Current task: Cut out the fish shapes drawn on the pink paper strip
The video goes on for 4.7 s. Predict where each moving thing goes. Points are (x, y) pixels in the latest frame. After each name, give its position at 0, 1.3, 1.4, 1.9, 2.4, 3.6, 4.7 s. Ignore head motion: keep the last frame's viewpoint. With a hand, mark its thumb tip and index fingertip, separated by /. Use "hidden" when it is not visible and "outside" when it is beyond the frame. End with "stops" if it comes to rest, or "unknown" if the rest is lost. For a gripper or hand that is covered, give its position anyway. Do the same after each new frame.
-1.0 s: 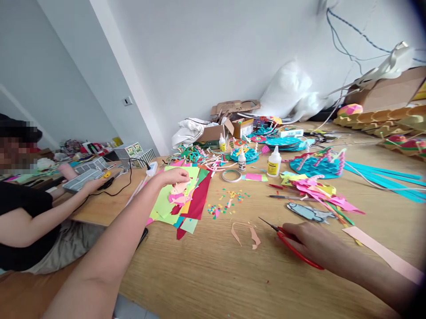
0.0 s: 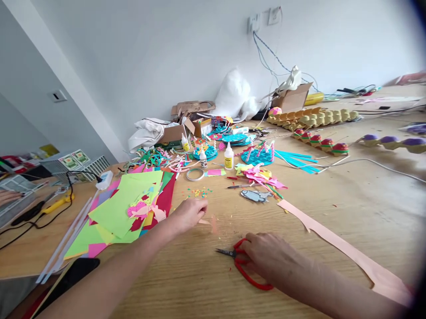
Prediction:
long pink paper strip: (343, 246) (343, 246) (343, 246) (365, 258) (369, 254) (187, 215) (204, 276)
left hand: (201, 212)/(203, 218) (225, 229)/(236, 219) (224, 235)/(237, 227) (215, 236)/(225, 235) (207, 238)/(216, 238) unknown
right hand: (243, 255)/(248, 259) (250, 172)/(246, 168) (262, 172)/(255, 165) (318, 229)/(321, 233) (318, 229)/(319, 231) (211, 216)/(212, 212) (259, 199)/(257, 197)

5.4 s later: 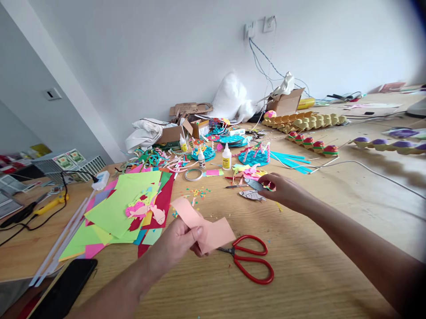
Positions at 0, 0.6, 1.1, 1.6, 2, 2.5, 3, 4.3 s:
long pink paper strip: (205, 229) (205, 219) (211, 227) (229, 251) (223, 248) (226, 250) (221, 245) (219, 243)
light blue fish template: (256, 184) (223, 227) (255, 209) (258, 209) (258, 209) (258, 209) (258, 209) hidden
slender gray fish template: (252, 195) (252, 195) (252, 195) (252, 195) (264, 190) (268, 209) (268, 209) hidden
broad gray fish template: hidden hidden hidden hidden (249, 194) (249, 194) (255, 187) (267, 209)
left hand: (211, 229)/(207, 234) (220, 215)/(222, 227) (215, 223)/(216, 234) (232, 248)/(232, 265) (226, 249)/(226, 262) (229, 249)/(225, 263) (224, 242)/(224, 254) (219, 238)/(220, 250)
right hand: (258, 191)/(256, 186) (235, 231)/(223, 224) (262, 215)/(254, 209) (257, 195)/(251, 190) (261, 192)/(264, 197) (256, 197)/(255, 195) (262, 192)/(264, 191) (257, 192)/(257, 190)

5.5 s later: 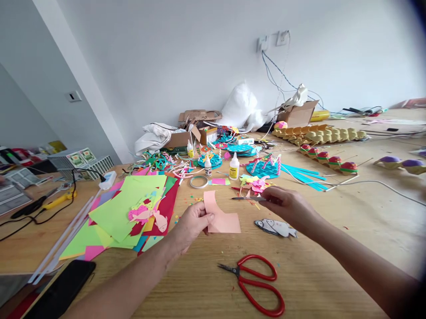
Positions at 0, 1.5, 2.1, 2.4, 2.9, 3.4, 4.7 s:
long pink paper strip: (219, 217) (216, 213) (214, 215) (212, 215) (211, 216) (212, 217) (211, 229)
small round striped fish template: (258, 199) (226, 224) (223, 225) (222, 225) (223, 226) (224, 227) (222, 238)
left hand: (221, 217)/(219, 215) (229, 222)/(228, 215) (221, 219)/(224, 218) (226, 222)/(225, 231) (227, 225)/(228, 234) (229, 228)/(228, 235) (225, 239)/(222, 247)
right hand: (260, 202)/(261, 207) (229, 225)/(241, 231) (231, 223)/(239, 233) (228, 223)/(238, 232) (230, 227)/(240, 236) (230, 227)/(241, 237) (288, 238)/(286, 242)

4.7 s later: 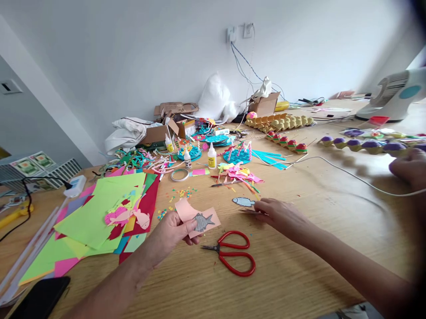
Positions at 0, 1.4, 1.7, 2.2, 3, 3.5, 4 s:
long pink paper strip: (192, 215) (193, 215) (195, 216) (196, 217) (197, 218) (199, 216) (219, 207)
broad gray fish template: hidden (258, 207) (258, 207) (256, 206) (256, 208) (264, 199) (266, 203)
small round striped fish template: (202, 222) (204, 223) (207, 225) (209, 225) (210, 226) (211, 225) (230, 216)
left hand: (204, 222)/(202, 230) (205, 223)/(203, 230) (208, 224)/(207, 231) (211, 224)/(209, 231) (213, 226)/(210, 233) (215, 225)/(210, 235) (230, 217)/(228, 224)
right hand: (259, 212)/(257, 216) (267, 227)/(269, 234) (264, 210)/(260, 209) (263, 210)/(255, 207) (261, 207)/(260, 207) (258, 196)/(265, 201) (270, 195)/(269, 202)

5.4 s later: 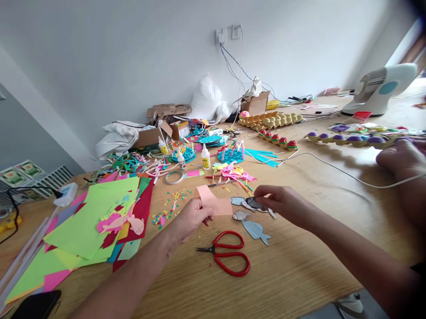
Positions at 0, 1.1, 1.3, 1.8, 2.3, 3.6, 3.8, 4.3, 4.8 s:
long pink paper strip: (213, 203) (201, 200) (201, 200) (200, 200) (198, 200) (194, 222) (193, 229) (175, 245) (162, 275)
small round striped fish template: (241, 215) (241, 215) (241, 215) (241, 215) (241, 215) (241, 215) (237, 216) (239, 221) (261, 254)
dark-outlined oval fish template: (255, 203) (211, 210) (211, 210) (210, 209) (209, 210) (241, 196) stops
left hand: (215, 211)/(214, 214) (212, 210)/(214, 215) (212, 210)/(213, 215) (210, 209)/(213, 213) (211, 209)/(212, 213) (195, 216)/(193, 207) (193, 223)/(192, 211) (173, 241)/(170, 214) (158, 269)/(160, 249)
right hand: (253, 202)/(254, 206) (216, 204)/(221, 201) (214, 204)/(224, 212) (216, 204)/(224, 212) (219, 208)/(218, 205) (244, 205)/(245, 208) (244, 218)/(237, 215) (241, 222)/(243, 222) (261, 232)/(261, 232)

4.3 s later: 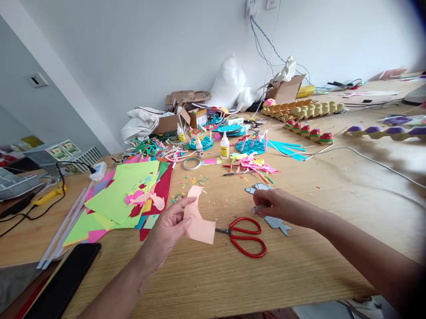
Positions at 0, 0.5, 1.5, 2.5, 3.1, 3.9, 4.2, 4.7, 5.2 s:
red-handled scissors: (242, 236) (242, 236) (242, 236) (309, 211) stops
long pink paper strip: (196, 222) (185, 243) (207, 250) (221, 228) (221, 234) (222, 218) stops
small round striped fish template: (258, 210) (279, 243) (279, 243) (279, 243) (276, 240) (231, 235) (227, 239) (226, 240) (224, 241)
left hand: (196, 217)/(191, 194) (183, 237)/(184, 223) (191, 242)/(199, 229) (214, 238)/(220, 214) (205, 262)/(223, 239) (209, 238)/(222, 239) (210, 245)/(224, 239) (210, 248)/(223, 243) (211, 249)/(225, 245)
right hand: (260, 211)/(262, 211) (281, 223)/(280, 223) (269, 225)/(267, 227) (309, 217)/(309, 221) (283, 243)/(276, 240) (239, 236)/(228, 232) (237, 236)/(227, 236) (234, 237)/(228, 240) (231, 237)/(227, 243)

